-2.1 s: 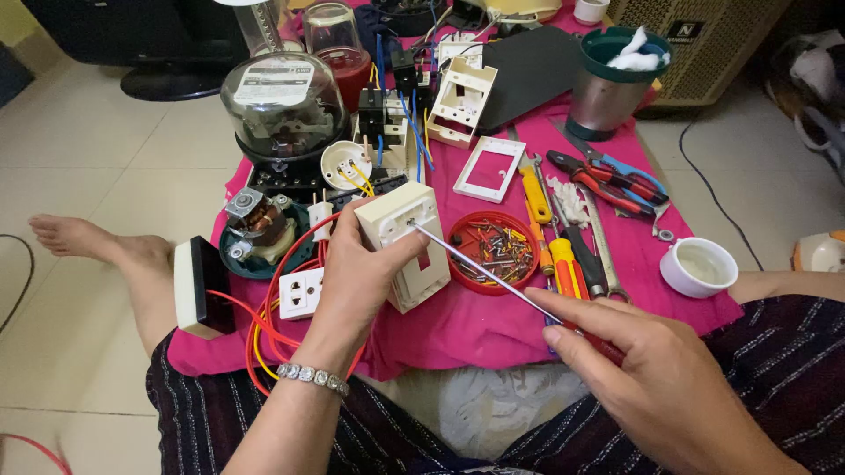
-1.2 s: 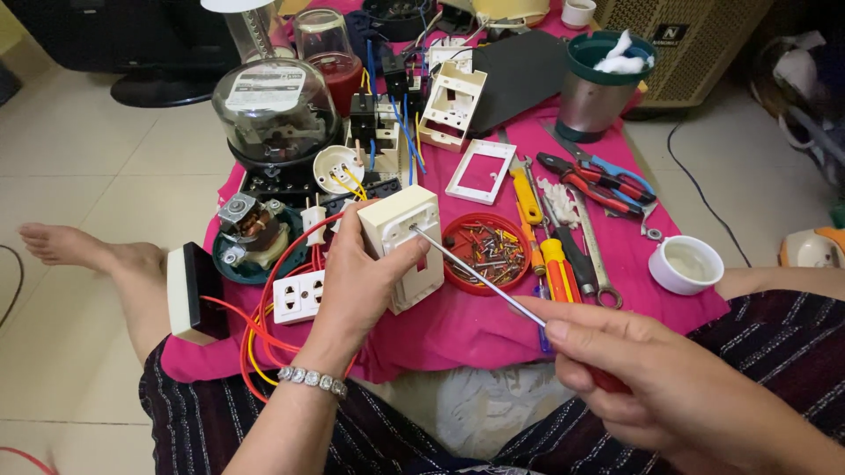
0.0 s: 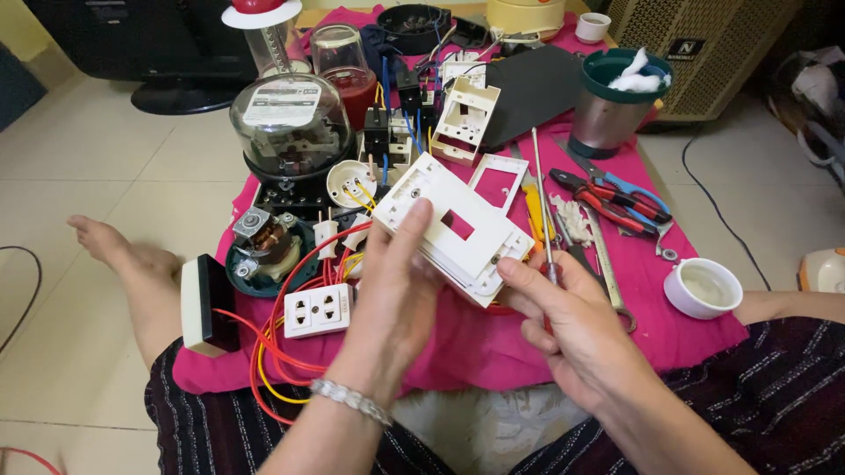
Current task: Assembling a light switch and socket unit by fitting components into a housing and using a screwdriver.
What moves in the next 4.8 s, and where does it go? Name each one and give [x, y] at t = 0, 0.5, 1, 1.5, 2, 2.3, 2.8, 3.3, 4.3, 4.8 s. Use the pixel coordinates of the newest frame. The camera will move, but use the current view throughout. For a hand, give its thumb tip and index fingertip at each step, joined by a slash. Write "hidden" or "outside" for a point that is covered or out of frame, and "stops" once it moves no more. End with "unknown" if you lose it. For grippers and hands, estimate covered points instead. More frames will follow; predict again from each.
red-handled long screwdriver: [545, 231] [577, 232] [558, 245] stops
cream switch box with white plate: [452, 228] [415, 256] [448, 274] [468, 275] [457, 272] [448, 277] [452, 280] [464, 274] stops
white switch cover frame: [498, 182] [498, 182] [498, 182] [519, 172] [542, 150] [533, 203] [461, 281] [485, 269] [480, 272] [477, 272]
left hand: [423, 211]/[420, 196] [424, 242]/[397, 238] [434, 252]/[426, 245] [447, 265]/[443, 238] [437, 259]/[432, 235] [424, 259]/[423, 244] [443, 265]/[421, 245] [427, 262]/[428, 231] [435, 272]/[426, 241] [432, 274]/[427, 244]
right hand: [508, 264]/[520, 270] [582, 247]/[571, 254] [537, 226]/[530, 215] [536, 212]/[532, 197] [585, 154]/[586, 146] [593, 154]/[590, 164] [489, 216]/[484, 223] [502, 213]/[489, 226] [492, 220]/[478, 234] [488, 223]/[476, 237]

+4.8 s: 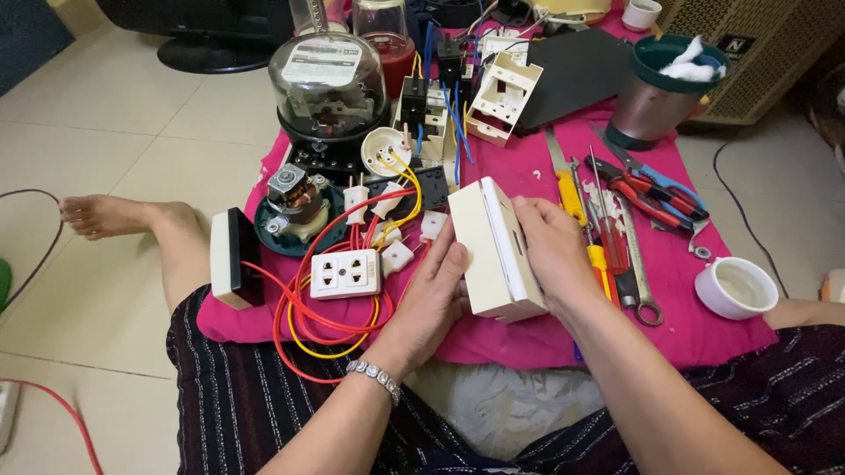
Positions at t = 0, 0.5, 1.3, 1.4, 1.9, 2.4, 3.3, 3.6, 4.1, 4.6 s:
cream switch box with white plate: [491, 251] [489, 250] [468, 258] [468, 257] [465, 267] [461, 251] [461, 254] stops
white switch cover frame: [511, 244] [509, 244] [492, 258] [494, 258] [490, 269] [524, 249] [481, 234] [481, 247] stops
left hand: [461, 244]/[454, 216] [459, 238]/[451, 216] [435, 235]/[466, 232] [435, 234]/[469, 235] [439, 228]/[480, 246] [425, 234]/[461, 232] [433, 232]/[446, 218] [437, 239]/[438, 221] [446, 243]/[442, 222] [453, 242]/[448, 222]
right hand: [519, 199]/[505, 213] [508, 198]/[498, 209] [498, 210]/[491, 190] [497, 216]/[491, 179] [505, 233]/[498, 190] [546, 211]/[538, 178] [516, 267]/[511, 252] [519, 272]/[514, 263] [515, 277]/[516, 277] [511, 285]/[511, 284]

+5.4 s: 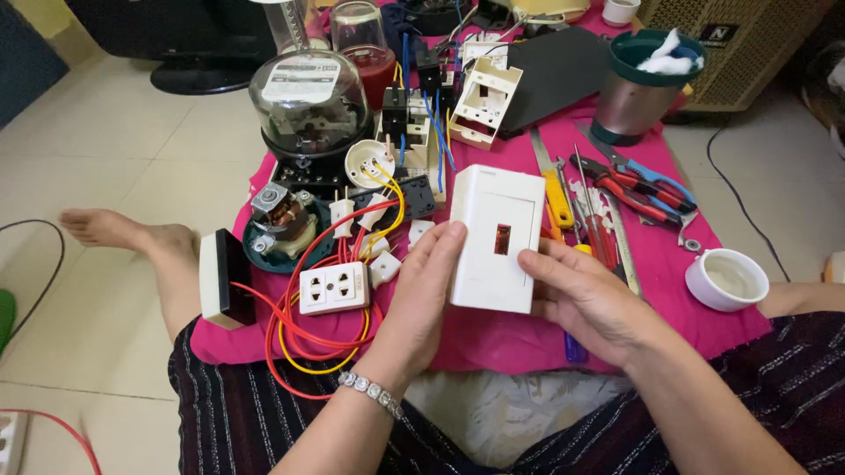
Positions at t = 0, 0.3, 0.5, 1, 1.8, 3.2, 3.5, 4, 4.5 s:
cream switch box with white plate: [494, 239] [514, 203] [524, 217] [545, 237] [543, 239] [517, 251] [511, 248] [492, 229] [475, 221]
white switch cover frame: [502, 239] [525, 205] [535, 227] [555, 258] [550, 260] [517, 251] [511, 248] [492, 229] [477, 222]
left hand: [456, 223]/[467, 225] [505, 248]/[474, 214] [513, 266]/[478, 214] [515, 285]/[500, 221] [508, 288]/[493, 224] [503, 231]/[490, 234] [495, 229]/[484, 239] [470, 206]/[468, 229] [454, 202]/[445, 224]
right hand: [522, 250]/[503, 240] [535, 227]/[520, 208] [582, 207]/[551, 188] [611, 237]/[577, 183] [606, 235]/[579, 182] [569, 219]/[545, 193] [549, 226]/[526, 213] [530, 234]/[505, 230] [495, 276]/[476, 245]

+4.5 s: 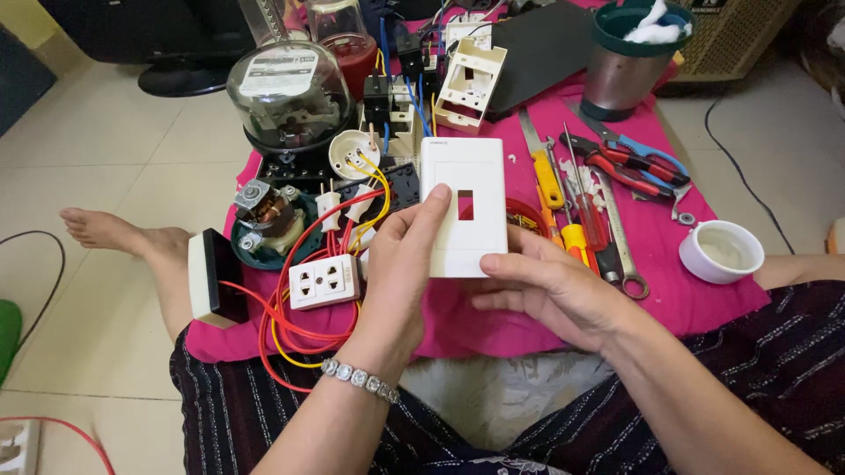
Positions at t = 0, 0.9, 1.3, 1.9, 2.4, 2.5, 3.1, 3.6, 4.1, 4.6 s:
cream switch box with white plate: [463, 207] [507, 174] [503, 181] [498, 185] [487, 205] [478, 205] [460, 204] [462, 217] [467, 216] [477, 224]
white switch cover frame: [465, 207] [511, 174] [504, 181] [521, 174] [512, 182] [502, 181] [483, 184] [475, 180] [478, 180] hidden
left hand: [439, 188]/[434, 212] [481, 218]/[462, 214] [479, 224]/[454, 211] [484, 210]/[461, 183] [479, 198]/[409, 164] [476, 195]/[401, 163] [448, 214]/[392, 164] [448, 210]/[421, 189] [452, 210]/[430, 188] [467, 220]/[430, 196]
right hand: [484, 261]/[466, 232] [507, 230]/[496, 199] [501, 239]/[493, 196] [561, 192]/[513, 205] [544, 208]/[488, 256] [542, 207]/[482, 251] [539, 208]/[471, 222] [489, 258]/[498, 196] [494, 259]/[504, 197] [489, 260]/[505, 193]

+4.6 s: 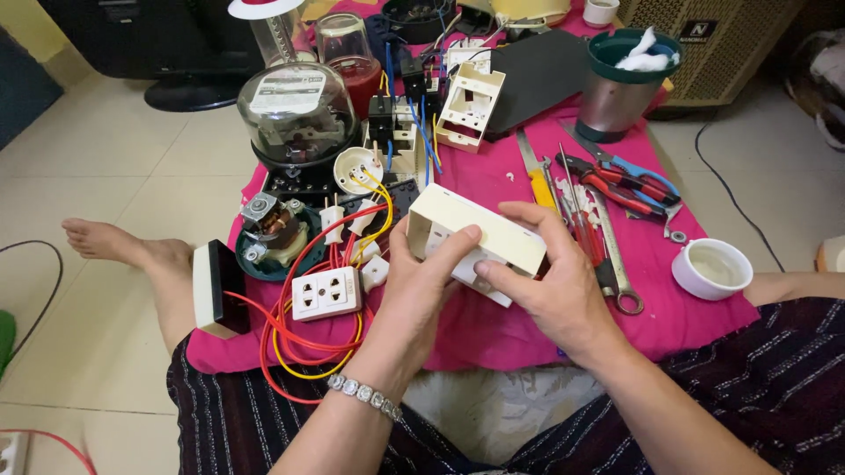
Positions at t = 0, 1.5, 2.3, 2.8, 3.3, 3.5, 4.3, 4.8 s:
cream switch box with white plate: [475, 240] [465, 242] [454, 221] [439, 226] [481, 216] [509, 173] [500, 221] [507, 237]
white switch cover frame: hidden hidden [467, 188] [449, 192] [503, 203] [523, 166] [500, 221] [507, 237]
open cream mounting box: [469, 108] [469, 108] [469, 108] [469, 108] [469, 108] [469, 108] [498, 107] [554, 109]
left hand: [467, 236]/[431, 212] [480, 222]/[394, 190] [462, 200]/[391, 193] [423, 224]/[389, 199] [449, 220]/[428, 174] [469, 231]/[449, 182] [527, 297]/[507, 237] [535, 309]/[506, 252]
right hand: [488, 274]/[502, 210] [469, 281]/[487, 226] [455, 288]/[500, 206] [478, 272]/[483, 207] [535, 229]/[491, 231] [546, 190]/[517, 188] [518, 157]/[516, 130] [591, 114]/[570, 143]

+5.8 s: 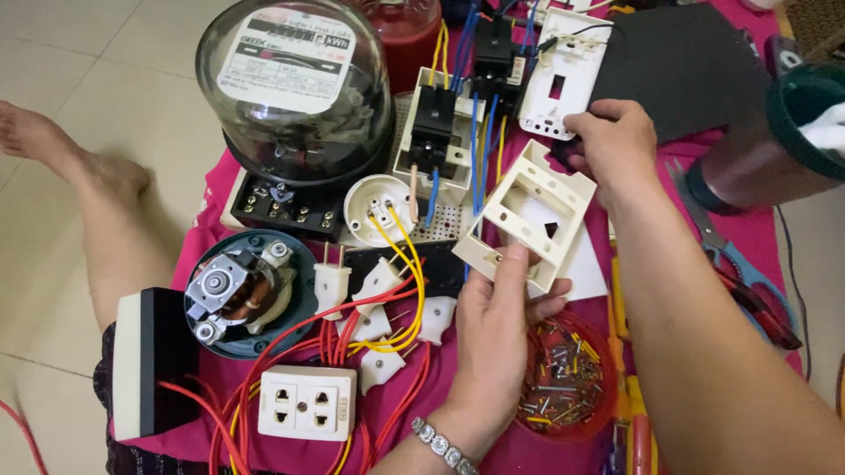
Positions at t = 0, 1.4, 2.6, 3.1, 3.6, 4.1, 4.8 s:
open cream mounting box: [526, 218] [488, 226] [454, 254] [476, 256] [465, 252] [497, 264] [498, 270]
white inner switch plate: [564, 75] [600, 199] [553, 243] [562, 211] [491, 227] [514, 241] [495, 250]
white switch cover frame: hidden [632, 171] [566, 199] stops
left hand: [513, 253]/[537, 257] [481, 254]/[478, 238] [467, 267]/[417, 240] [482, 251]/[436, 238] [470, 225]/[457, 224] [492, 242]/[474, 219] [501, 246]/[462, 215]
right hand: [573, 121]/[592, 109] [635, 189]/[641, 185] [567, 237]/[577, 201] [588, 204]/[596, 177] [484, 251]/[476, 236] [547, 215]/[528, 211] [508, 248]/[515, 210]

